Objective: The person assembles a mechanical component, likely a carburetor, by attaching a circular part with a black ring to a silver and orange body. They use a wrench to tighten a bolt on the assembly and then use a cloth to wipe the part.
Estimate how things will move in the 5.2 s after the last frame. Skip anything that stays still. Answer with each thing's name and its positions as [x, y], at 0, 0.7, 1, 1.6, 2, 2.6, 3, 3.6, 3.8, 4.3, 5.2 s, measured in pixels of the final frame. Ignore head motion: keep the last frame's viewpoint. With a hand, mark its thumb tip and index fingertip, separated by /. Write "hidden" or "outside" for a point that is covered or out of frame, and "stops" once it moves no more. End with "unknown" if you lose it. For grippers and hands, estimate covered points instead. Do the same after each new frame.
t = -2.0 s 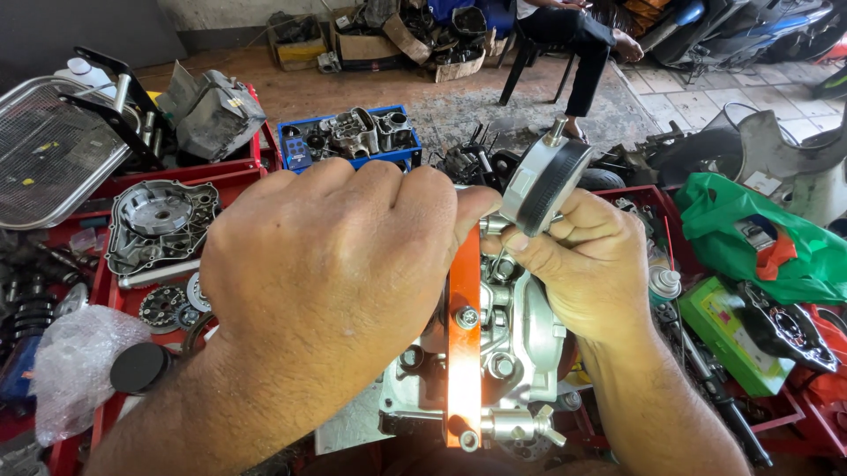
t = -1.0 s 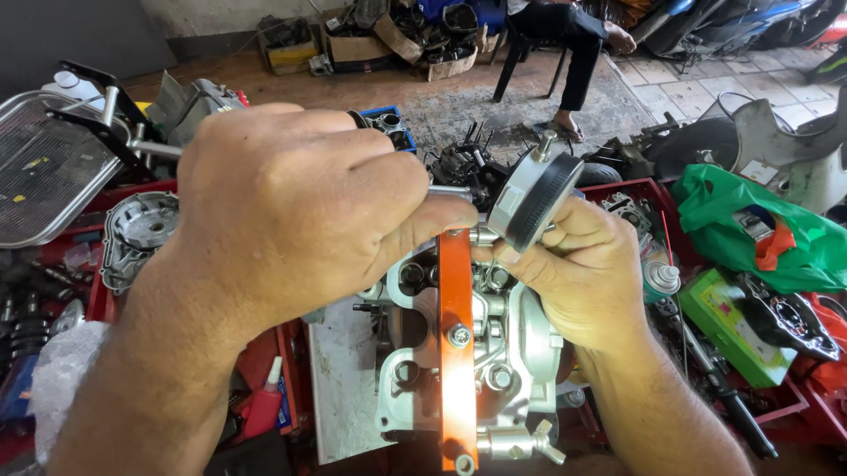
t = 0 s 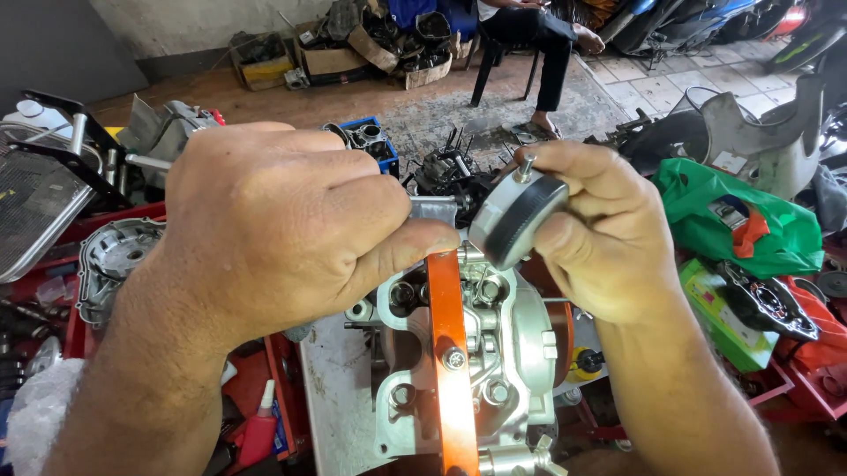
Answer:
round dial gauge with black ring: [517, 216] [524, 222] [523, 221] [528, 217] [530, 210] [526, 210] [525, 207] [525, 208] [521, 207] [515, 221] [528, 198]
long silver wrench: [150, 163] [137, 170] [136, 170] [147, 190] [124, 313] [149, 425] [150, 423] [143, 408] [132, 269] [153, 151] [151, 152]
left hand: [466, 230]/[330, 242] [460, 242]/[327, 248] [460, 244]/[329, 249] [468, 236]/[337, 257] [486, 234]/[365, 296] [483, 231]/[391, 313] [485, 229]/[393, 315] [478, 223]/[383, 307] [466, 213]/[364, 271] [453, 234]/[328, 244] [452, 229]/[332, 242]
right hand: [539, 239]/[529, 156] [518, 198]/[516, 165] [535, 217]/[502, 142] [479, 279]/[467, 248] [495, 267]/[471, 258] [487, 269]/[470, 262] [491, 266]/[471, 266] [489, 269]/[470, 263] [489, 266]/[467, 263] [490, 275]/[462, 250] [509, 263]/[501, 148]

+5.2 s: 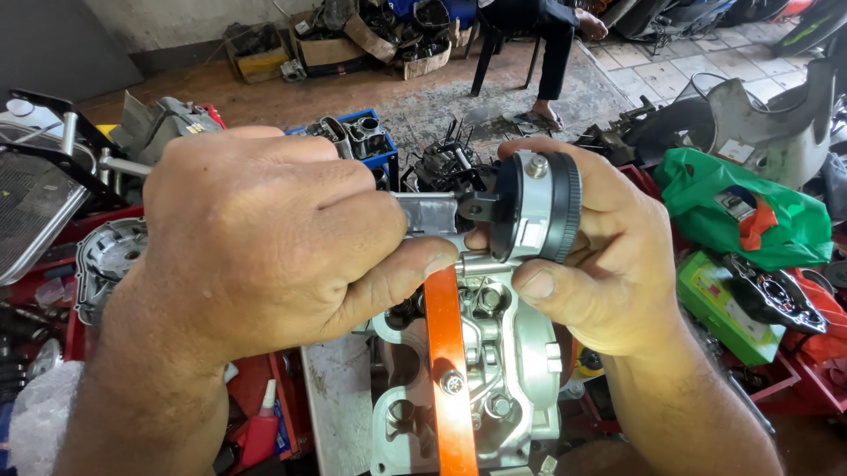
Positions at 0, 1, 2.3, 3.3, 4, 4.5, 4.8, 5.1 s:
round dial gauge with black ring: [536, 206] [536, 209] [531, 211] [528, 212] [521, 222] [530, 216] [530, 211] [576, 172]
long silver wrench: [128, 167] [133, 169] [93, 324] [110, 230] [128, 174] stops
left hand: [456, 240]/[328, 255] [458, 238]/[331, 252] [492, 239]/[349, 315] [477, 224]/[344, 272] [457, 242]/[325, 257] [461, 238]/[331, 250] [462, 231]/[335, 247] [459, 229]/[334, 250]
right hand: [516, 277]/[506, 152] [504, 282]/[510, 148] [483, 266]/[492, 198] [483, 263]/[494, 192] [470, 283]/[514, 154] [515, 306]/[512, 161] [510, 306]/[526, 144] [543, 272]/[550, 97]

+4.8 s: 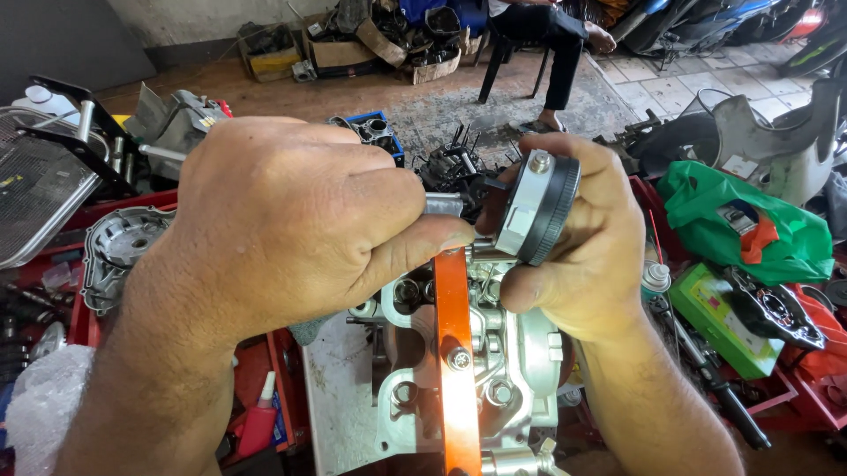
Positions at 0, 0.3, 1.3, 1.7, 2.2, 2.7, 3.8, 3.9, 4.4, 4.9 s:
round dial gauge with black ring: [537, 208] [584, 169] [534, 199] [527, 212] [527, 212] [528, 210] [546, 204] [546, 204] [536, 208] [535, 207]
long silver wrench: [164, 155] [161, 153] [147, 160] [148, 158] [146, 157] [145, 156] hidden hidden hidden hidden
small silver wing screw: hidden [524, 246] hidden hidden hidden hidden [567, 240] [565, 242] [571, 236] [576, 239]
left hand: [471, 224]/[348, 234] [468, 222]/[346, 236] [464, 221]/[334, 239] [457, 219]/[333, 235] [458, 215]/[338, 233] [459, 214]/[340, 231] [566, 244]/[540, 150] [561, 248]/[537, 150] [544, 279]/[528, 151] [546, 282]/[525, 154]
right hand: [515, 297]/[535, 144] [549, 262]/[561, 97] [517, 271]/[513, 143] [502, 278]/[508, 161] [498, 280]/[516, 161] [504, 279]/[514, 160] [536, 278]/[517, 167] [544, 274]/[530, 184] [560, 249]/[548, 230] [552, 256]/[559, 227]

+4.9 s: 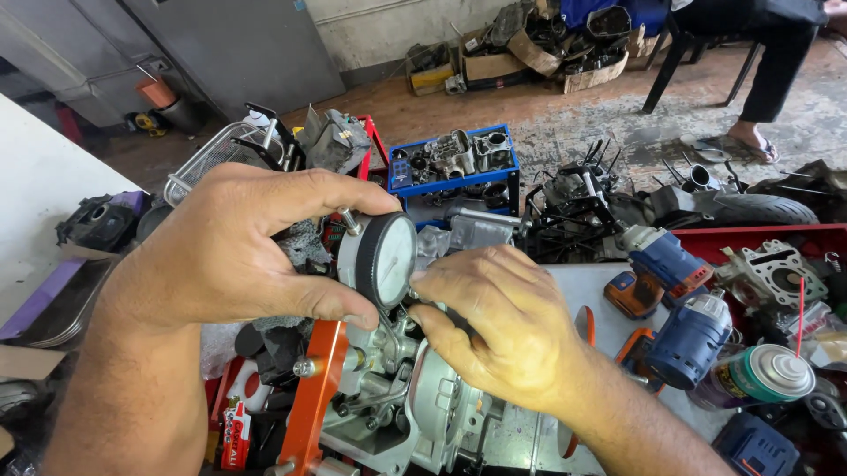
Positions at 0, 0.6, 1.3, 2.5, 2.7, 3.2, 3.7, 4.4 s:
right hand: [414, 307]/[420, 281] [420, 301]/[427, 272] [415, 306]/[429, 270] [413, 312]/[431, 269] [414, 311]/[432, 270] [427, 293]/[438, 288] [423, 309]/[431, 272] [419, 304]/[438, 255]

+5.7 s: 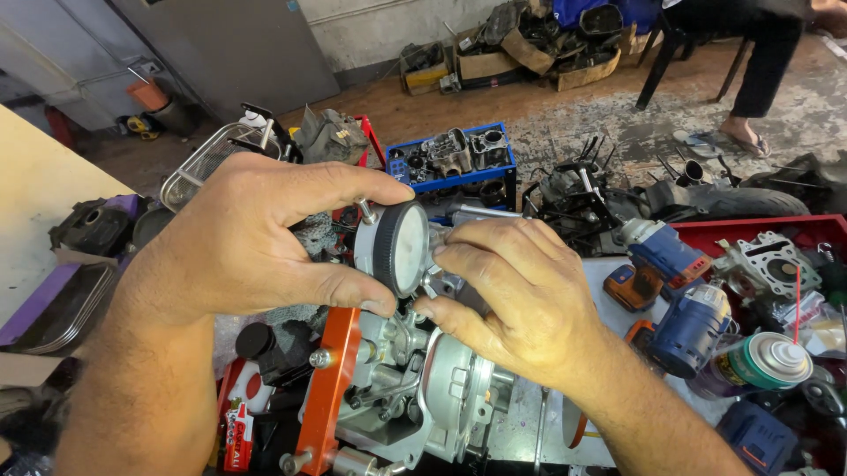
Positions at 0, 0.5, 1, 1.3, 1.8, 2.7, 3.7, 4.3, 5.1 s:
round dial gauge with black ring: [392, 247] [392, 247] [392, 247] [393, 248] [394, 249] [392, 249] [416, 247] [447, 271] [451, 283]
long silver wrench: hidden hidden hidden hidden hidden hidden hidden [165, 170] [182, 145]
left hand: [384, 315]/[400, 194] [384, 314]/[402, 195] [385, 313]/[401, 193] [387, 312]/[402, 197] [385, 315]/[402, 197] [377, 322]/[404, 194] [346, 259]/[292, 254] [332, 267]/[274, 264] [326, 271]/[261, 260]
right hand: [418, 305]/[441, 259] [418, 306]/[440, 260] [437, 293]/[446, 292] [436, 303]/[447, 266] [439, 298]/[451, 269] [419, 305]/[439, 268] [392, 315]/[444, 218] [408, 319]/[468, 221] [416, 324]/[471, 227]

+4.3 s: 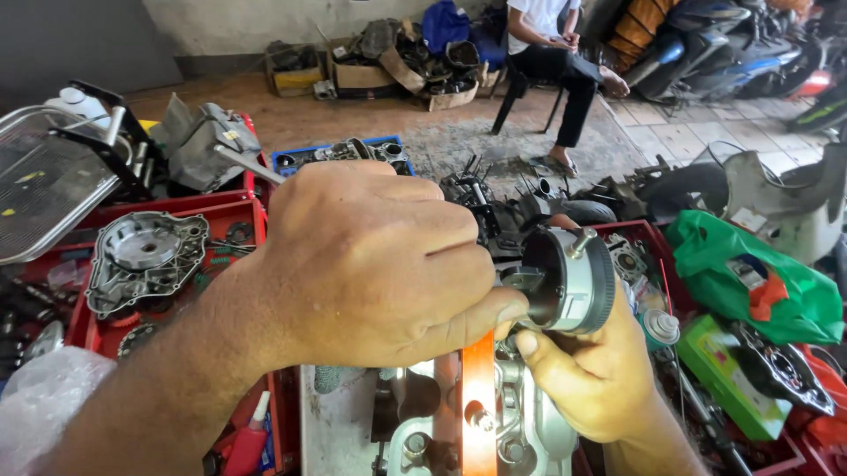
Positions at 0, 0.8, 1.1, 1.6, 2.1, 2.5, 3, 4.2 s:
round dial gauge with black ring: [568, 280] [568, 292] [570, 283] [569, 265] [566, 263] [564, 262] [567, 259] [568, 266]
long silver wrench: [249, 165] [276, 129] [273, 139] [246, 177] [241, 183] [245, 180] [253, 181] hidden
left hand: [531, 286]/[423, 291] [527, 291]/[413, 286] [539, 296]/[424, 288] [541, 294]/[416, 291] [541, 291]/[414, 291] [535, 290]/[417, 288] [528, 286]/[415, 287] [513, 280]/[421, 283]
right hand: [522, 335]/[566, 229] [518, 340]/[569, 235] [520, 324]/[541, 262] [517, 310]/[559, 218] [519, 309]/[560, 221] [519, 310]/[545, 240] [528, 316]/[546, 267] outside/[570, 349]

